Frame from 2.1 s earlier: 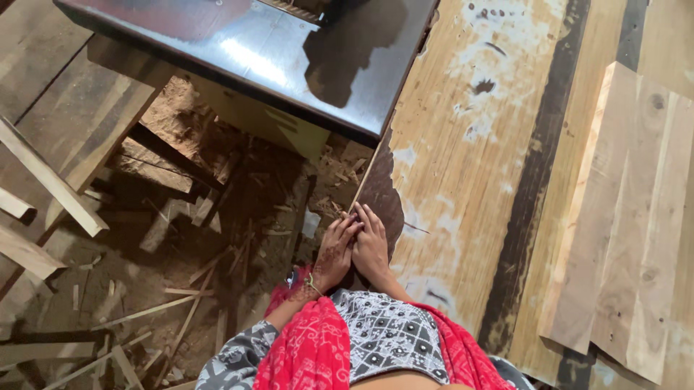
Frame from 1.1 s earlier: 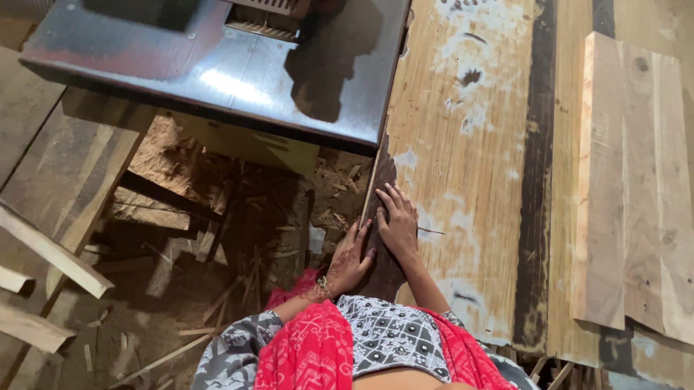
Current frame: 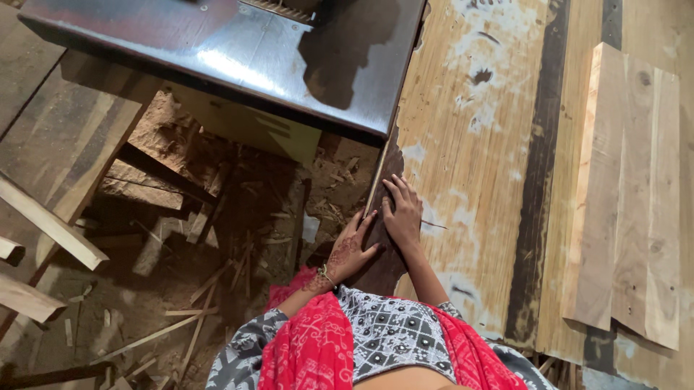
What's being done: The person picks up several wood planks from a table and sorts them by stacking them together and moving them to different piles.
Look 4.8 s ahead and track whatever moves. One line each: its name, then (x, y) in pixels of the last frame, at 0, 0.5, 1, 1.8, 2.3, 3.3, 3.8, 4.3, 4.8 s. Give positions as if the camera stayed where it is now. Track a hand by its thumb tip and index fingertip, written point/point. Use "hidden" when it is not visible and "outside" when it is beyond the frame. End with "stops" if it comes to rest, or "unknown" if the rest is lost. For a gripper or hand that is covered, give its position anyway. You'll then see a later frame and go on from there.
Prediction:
left hand: (379, 246)/(372, 210) (378, 246)/(368, 208) (379, 246)/(371, 208) (374, 237)/(376, 212) (374, 236)/(370, 206) (374, 235)/(363, 203) (374, 235)/(363, 204) (374, 234)/(364, 203) (309, 132)/(281, 122)

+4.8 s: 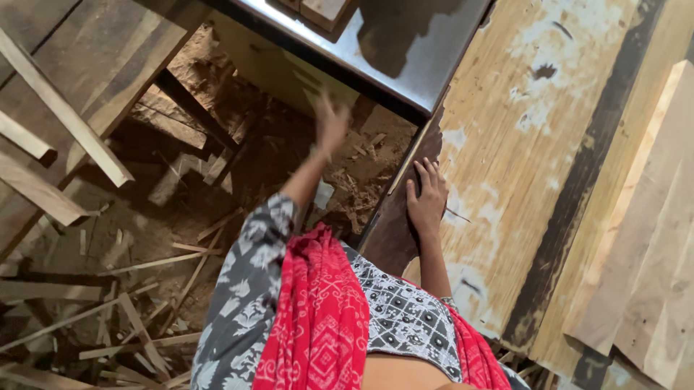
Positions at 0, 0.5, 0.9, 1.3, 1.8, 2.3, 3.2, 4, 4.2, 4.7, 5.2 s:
light brown wood plank: (323, 10) (303, 41) (283, 74) (282, 90) (327, 155) hidden hidden hidden hidden hidden hidden
wide light brown wood plank: (290, 3) (290, 3) (290, 3) (290, 3) (290, 3) (290, 3) (244, 104) (301, 211) (282, 231) (322, 206) (481, 219)
left hand: (347, 100)/(320, 84) (280, 69)/(259, 80) (248, 129)/(232, 130) (236, 194)/(219, 189) (186, 349)/(168, 345) (419, 29)/outside (220, 233)/(174, 206) (225, 331)/(228, 284) (260, 330)/(267, 271) (220, 362)/(225, 314) (362, 255)/(363, 226)
right hand: (410, 181)/(417, 162) (415, 180)/(419, 165) (381, 160)/(385, 146) (303, 81)/(305, 80) (305, 208)/(306, 200) (476, 193)/(472, 183) (290, 130)/(289, 128) (344, 196)/(330, 193) (349, 179)/(331, 176) (375, 174)/(349, 163) (490, 171)/(476, 160)

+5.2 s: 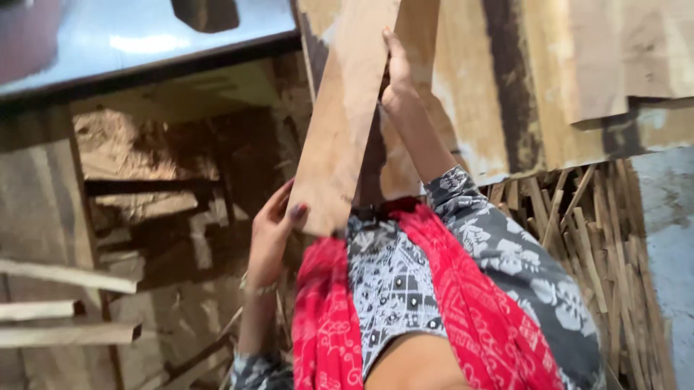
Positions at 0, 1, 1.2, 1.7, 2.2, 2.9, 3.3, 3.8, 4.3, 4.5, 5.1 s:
wide light brown wood plank: (350, 97) (510, 41) (508, 29) (512, 39) (529, 22) outside stops
left hand: (305, 203)/(296, 176) (525, 25)/outside (533, 23)/outside (531, 63)/(530, 22) (525, 57)/(520, 21) (334, 164)/(303, 143) (328, 168)/(300, 155) (325, 163)/(295, 145) (325, 155)/(292, 132) stops
right hand: (388, 30)/(371, 30) (547, 129)/(569, 123) (544, 134)/(567, 129) (584, 139)/(597, 133) (570, 124)/(592, 122) (434, 72)/(468, 45) (328, 89)/(339, 63) (285, 83)/(289, 43) (287, 81)/(285, 42) (289, 80)/(280, 50) (290, 80)/(284, 60)

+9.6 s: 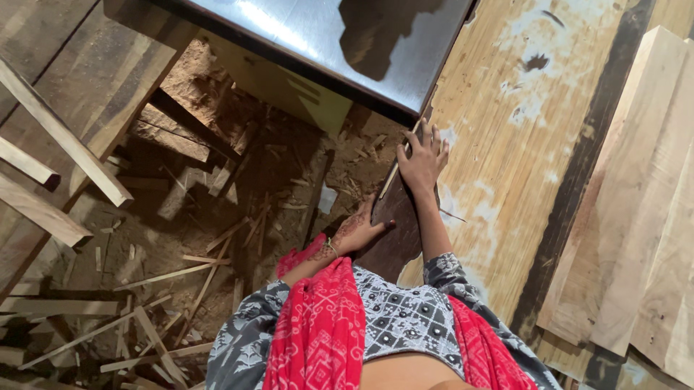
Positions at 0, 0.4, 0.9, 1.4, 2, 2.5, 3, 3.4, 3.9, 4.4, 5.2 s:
pale wood plank: hidden hidden hidden hidden hidden (309, 13) (296, 41) (289, 65) (311, 123) (363, 51) hidden
left hand: (393, 223)/(371, 191) (394, 224)/(373, 190) (393, 224)/(372, 192) (393, 223)/(373, 191) (393, 225)/(373, 192) (336, 59)/(305, 18) (302, 77)/(264, 34) (286, 128)/(256, 75) (279, 248)/(253, 202) (346, 133)/(329, 87) (388, 166)/(379, 144)
right hand: (399, 148)/(407, 134) (399, 148)/(407, 134) (399, 148)/(407, 135) (399, 148)/(406, 135) (399, 148)/(407, 135) (400, 142)/(407, 131) (404, 141)/(410, 130) (405, 137)/(411, 127) (407, 138)/(415, 123) (399, 133)/(407, 120) (392, 135)/(399, 121)

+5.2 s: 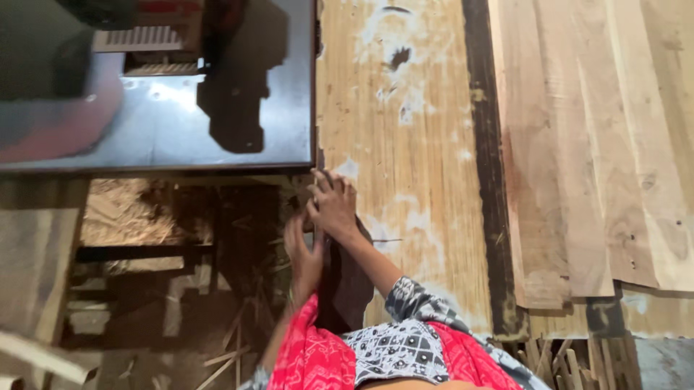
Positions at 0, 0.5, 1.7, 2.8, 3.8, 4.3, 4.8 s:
left hand: (324, 232)/(305, 214) (337, 305)/(314, 275) (332, 307)/(309, 276) (310, 308)/(299, 294) (311, 310)/(298, 300) (312, 305)/(300, 294) (312, 305)/(298, 291)
right hand: (311, 203)/(311, 186) (310, 213)/(309, 203) (305, 219)/(303, 210) (298, 221)/(294, 214) (298, 226)/(292, 223) stops

